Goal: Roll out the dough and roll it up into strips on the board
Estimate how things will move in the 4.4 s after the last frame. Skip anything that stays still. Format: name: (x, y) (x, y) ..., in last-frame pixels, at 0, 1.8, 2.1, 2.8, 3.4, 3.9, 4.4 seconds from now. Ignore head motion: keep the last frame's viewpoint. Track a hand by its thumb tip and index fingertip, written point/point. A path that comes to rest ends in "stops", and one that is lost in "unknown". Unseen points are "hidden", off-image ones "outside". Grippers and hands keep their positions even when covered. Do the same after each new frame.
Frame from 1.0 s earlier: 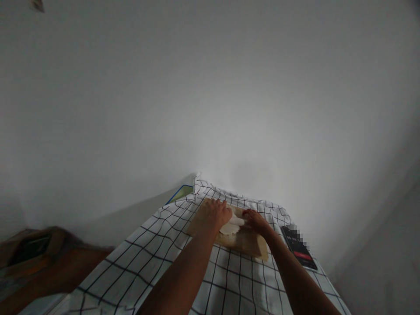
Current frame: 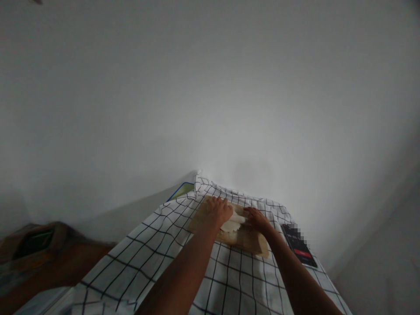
light wooden rolling pin: (237, 218) (236, 218) (236, 218) (235, 218) (237, 219) (237, 223) (236, 242)
left hand: (228, 207)/(227, 204) (229, 209)/(227, 203) (229, 208)/(227, 205) (229, 209)/(228, 203) (229, 210)/(228, 205) (228, 215)/(229, 210) (224, 235)/(230, 222)

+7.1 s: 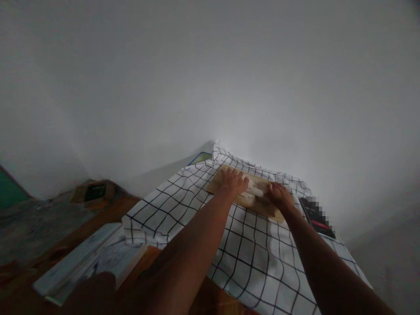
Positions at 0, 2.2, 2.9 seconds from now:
right hand: (269, 187)/(267, 188) (263, 195)/(260, 192) (266, 171)/(265, 174)

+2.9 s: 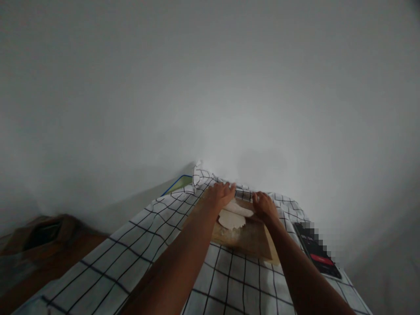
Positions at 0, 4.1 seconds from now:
light wooden rolling pin: (239, 209) (234, 232)
left hand: (235, 186)/(230, 189) (230, 199)/(231, 194)
right hand: (255, 193)/(255, 197) (236, 237)/(247, 234)

